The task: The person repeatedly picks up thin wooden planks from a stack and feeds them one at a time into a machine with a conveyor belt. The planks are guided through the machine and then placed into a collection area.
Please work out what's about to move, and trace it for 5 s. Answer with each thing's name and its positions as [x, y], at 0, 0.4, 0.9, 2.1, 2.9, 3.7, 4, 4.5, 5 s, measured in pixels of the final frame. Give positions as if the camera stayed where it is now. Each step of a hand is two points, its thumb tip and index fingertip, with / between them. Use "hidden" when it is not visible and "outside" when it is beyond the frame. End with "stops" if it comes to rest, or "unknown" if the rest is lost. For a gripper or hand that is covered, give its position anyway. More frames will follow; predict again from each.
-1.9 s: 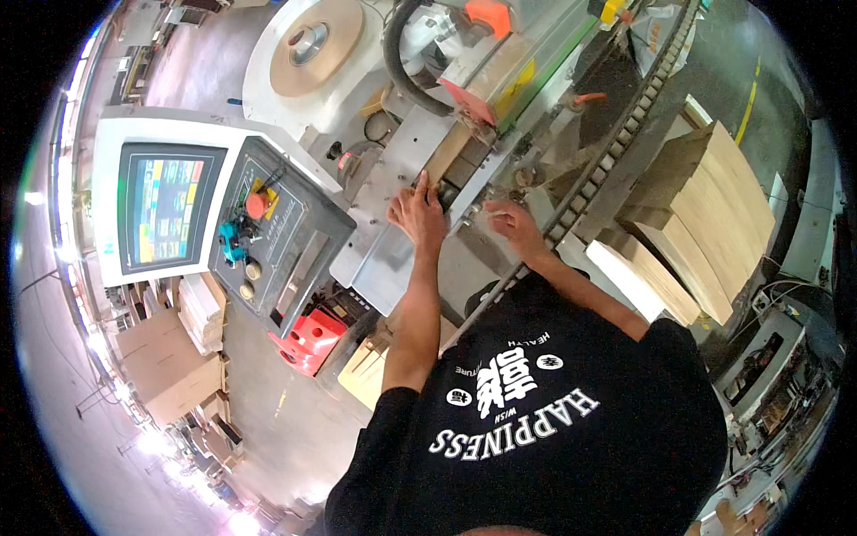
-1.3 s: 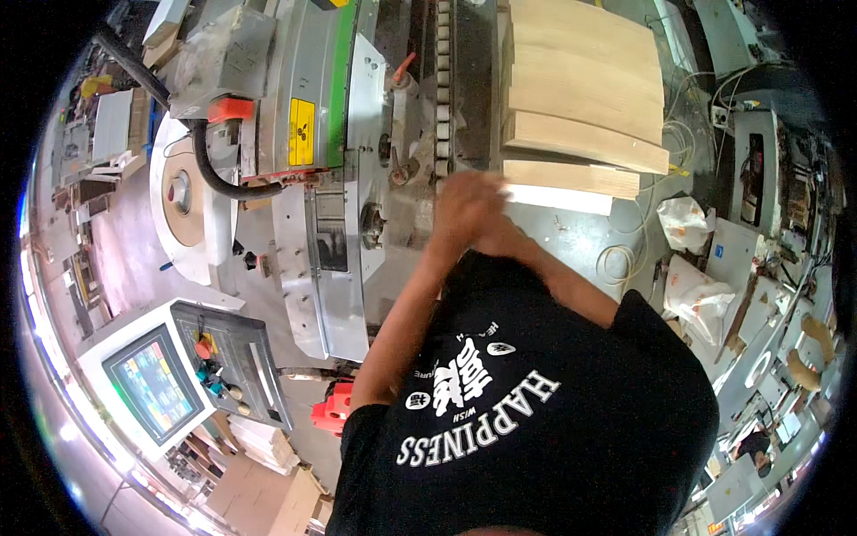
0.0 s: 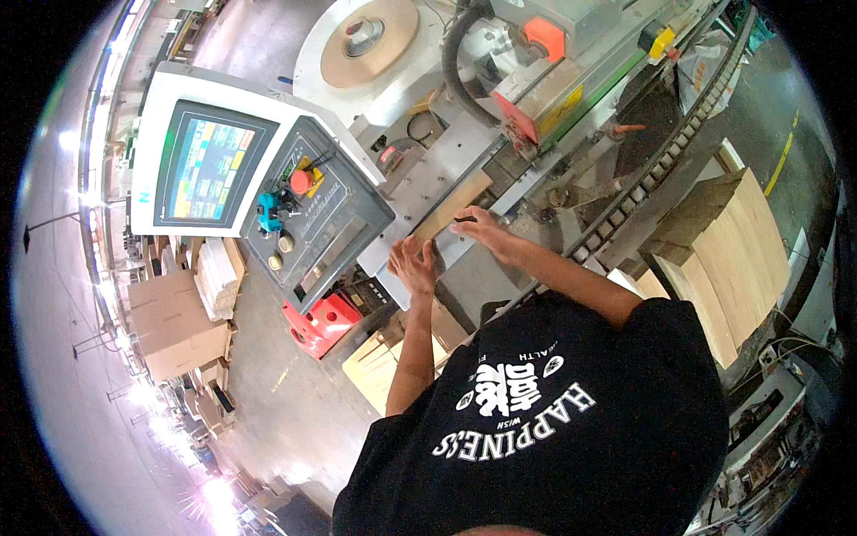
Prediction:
thin wooden plank: [450, 208] [447, 207] [474, 177] hidden hidden hidden hidden hidden hidden
thin wooden plank: [652, 285] [652, 285] [652, 285] [652, 285] [588, 270] [452, 203] [454, 202] [479, 174] [500, 148]
left hand: [428, 245]/[412, 236] [414, 260]/[406, 245] [442, 228]/[441, 208] [609, 279]/[614, 266] [543, 280]/[550, 263] [426, 243]/[413, 234] [420, 258]/[416, 239] [452, 220]/[450, 198] [483, 171]/[473, 165]
right hand: [451, 231]/[455, 221] [449, 229]/[441, 215] [491, 181]/[476, 175] [534, 259]/[542, 242] [535, 261]/[541, 246] [461, 217]/[454, 202] [463, 219]/[462, 193] [502, 179]/[501, 163] [545, 239]/[542, 226]

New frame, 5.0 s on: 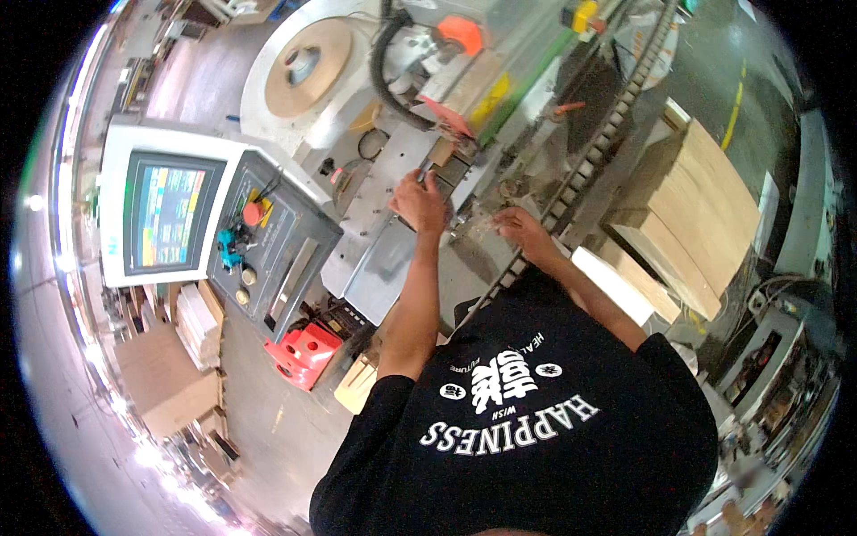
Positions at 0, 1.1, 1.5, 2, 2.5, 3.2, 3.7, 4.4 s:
thin wooden plank: [639, 280] [621, 275] [417, 231] [408, 202] [422, 187] [429, 170] hidden hidden
thin wooden plank: hidden hidden [631, 272] [631, 272] [631, 272] [631, 272] [633, 275] [631, 248]
left hand: [428, 176]/[418, 171] [581, 265]/[596, 256] [402, 275]/[391, 263] [390, 249]/[379, 244] [396, 245]/[392, 226] [421, 182]/[408, 180] [385, 261]/[382, 261] [456, 268]/[447, 255]
right hand: [499, 230]/[495, 218] [506, 254]/[512, 231] [496, 252]/[504, 231] [404, 227]/[402, 212] [418, 209]/[416, 185] [517, 238]/[516, 222] [609, 284]/[624, 260] [628, 279]/[640, 265]

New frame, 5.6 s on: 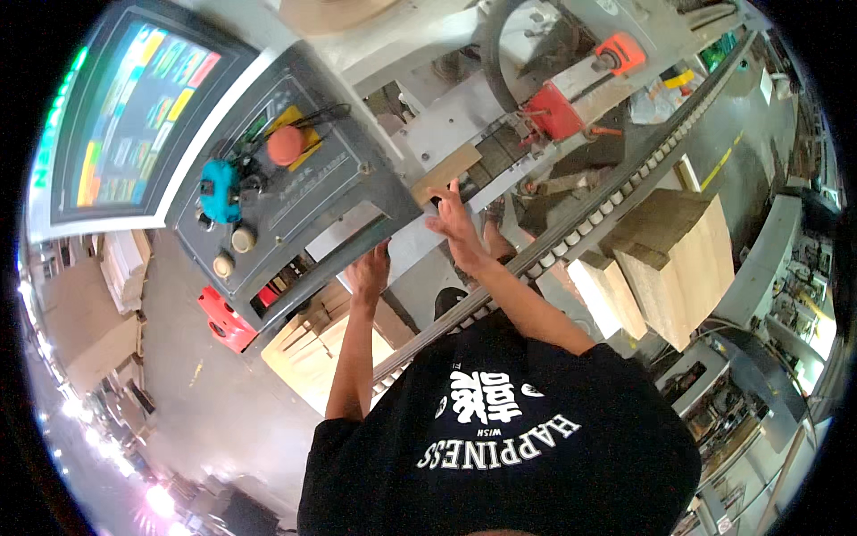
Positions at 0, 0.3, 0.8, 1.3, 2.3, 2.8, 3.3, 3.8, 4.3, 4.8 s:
thin wooden plank: [428, 185] [447, 174] [472, 145] hidden hidden hidden hidden hidden hidden hidden
thin wooden plank: [620, 292] [620, 292] [620, 292] [617, 300] [444, 202] [419, 199] [461, 167] [499, 142] hidden hidden
left hand: [388, 243]/[380, 232] [405, 229]/[401, 214] [464, 172]/[451, 157] [467, 215]/[462, 207] [418, 231]/[404, 213] [383, 240]/[363, 224] [430, 199]/[396, 179] [477, 157]/[437, 129] [423, 235]/[407, 224] [438, 270]/[411, 259]
right hand: [430, 222]/[433, 187] [453, 199]/[457, 166] [485, 225]/[494, 207] [607, 304]/[627, 287] [470, 231]/[483, 198] [424, 220]/[433, 179] [470, 174]/[475, 148] [530, 251]/[538, 237] [603, 295]/[627, 278] [606, 299]/[617, 281]

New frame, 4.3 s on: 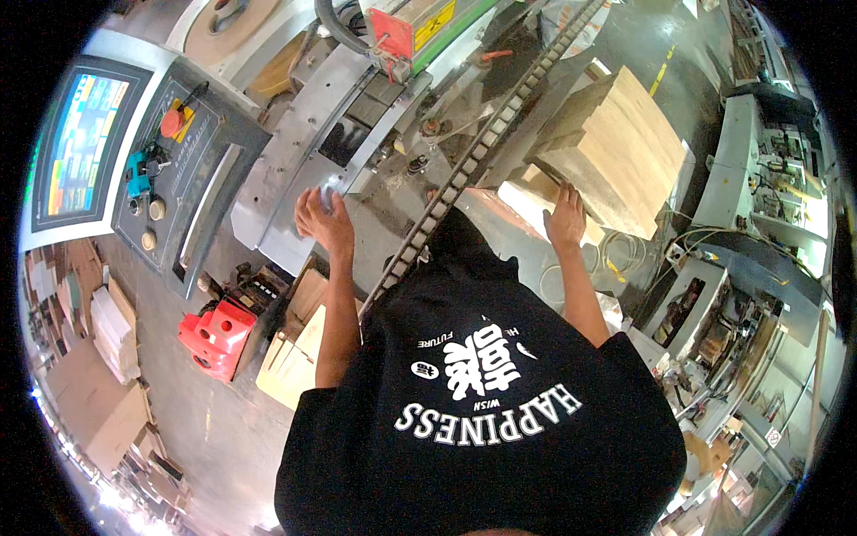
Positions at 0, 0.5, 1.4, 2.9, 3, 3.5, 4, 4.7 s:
thin wooden plank: [556, 204] [541, 193] [410, 161] [357, 97] [363, 94] hidden hidden hidden
thin wooden plank: hidden hidden [560, 196] [560, 196] [560, 196] [562, 201] [518, 179] [327, 144]
left hand: [335, 196]/[317, 189] [349, 219]/[320, 215] [381, 214]/[359, 195] [336, 150]/[331, 129] [345, 139]/[338, 119] [364, 134]/[354, 124] [475, 192]/[465, 157] [318, 184]/[295, 178]
right hand: [547, 209]/[566, 184] [543, 206]/[548, 183] [397, 187]/[380, 173] [355, 125]/[361, 111] [364, 136]/[366, 127] [544, 213]/[554, 191] [527, 199]/[529, 175] [335, 167]/[333, 147]

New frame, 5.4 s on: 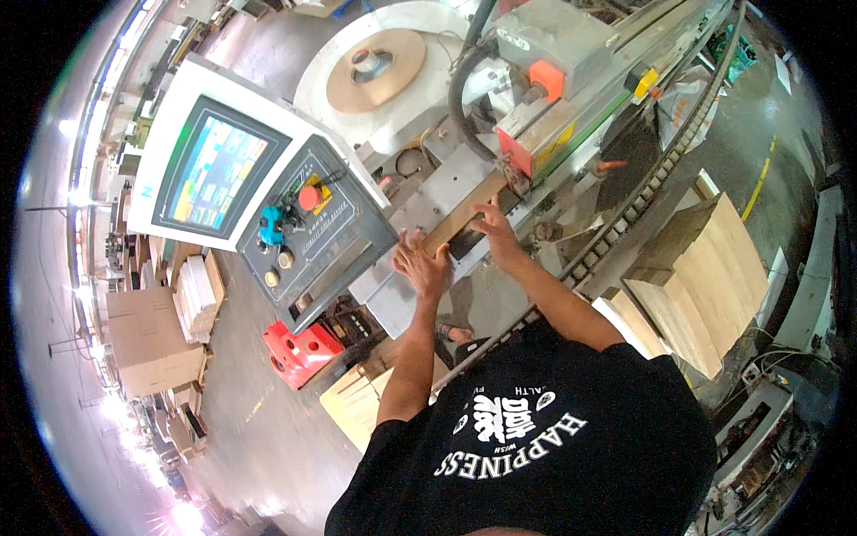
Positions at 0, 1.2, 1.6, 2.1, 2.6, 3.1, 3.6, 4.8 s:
thin wooden plank: [637, 322] [638, 328] [596, 314] [452, 253] [423, 248] [456, 214] [486, 196] hidden
thin wooden plank: hidden hidden hidden [631, 320] [631, 320] [631, 320] [631, 320] [522, 253]
left hand: [445, 244]/[417, 231] [465, 273]/[445, 263] [542, 315]/[529, 271] [441, 280]/[425, 265] [409, 279]/[383, 274] [434, 252]/[414, 238] [471, 208]/[446, 193] [491, 278]/[481, 257]
right hand: [473, 222]/[471, 204] [632, 330]/[638, 307] [603, 313]/[602, 289] [488, 283]/[488, 253] [430, 264]/[436, 239] [464, 231]/[466, 210] [493, 266]/[494, 249] [523, 277]/[517, 250]

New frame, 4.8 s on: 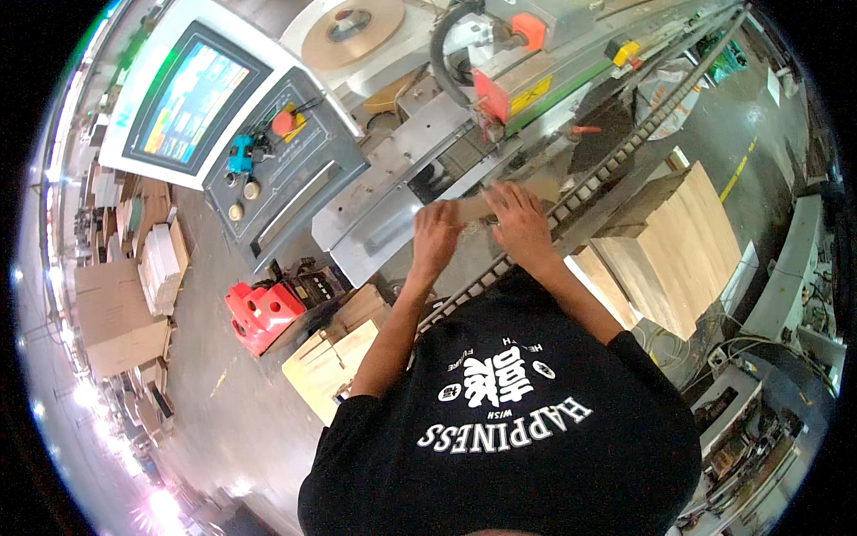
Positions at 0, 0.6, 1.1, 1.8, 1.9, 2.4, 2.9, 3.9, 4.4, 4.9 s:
thin wooden plank: [495, 201] [401, 188] [420, 173] [455, 139] [458, 136] hidden hidden hidden hidden hidden
thin wooden plank: [605, 284] [605, 284] [605, 284] [605, 284] [605, 284] [608, 283] [523, 220] [405, 186] [433, 159] [455, 141]
left hand: [462, 226]/[454, 203] [383, 219]/[357, 213] [390, 215]/[375, 198] [446, 154]/[415, 136] [450, 152]/[422, 133] [471, 220]/[462, 200] [481, 244]/[475, 214] [377, 230]/[352, 222] [409, 200]/[385, 188] [449, 155]/[423, 145]
right hand: [496, 222]/[491, 193] [401, 204]/[406, 181] [421, 190]/[421, 169] [498, 227]/[503, 210] [532, 247]/[543, 229] [608, 288]/[612, 271] [507, 234]/[494, 210] [397, 209]/[400, 187] [440, 160]/[442, 150] [507, 222]/[507, 212]

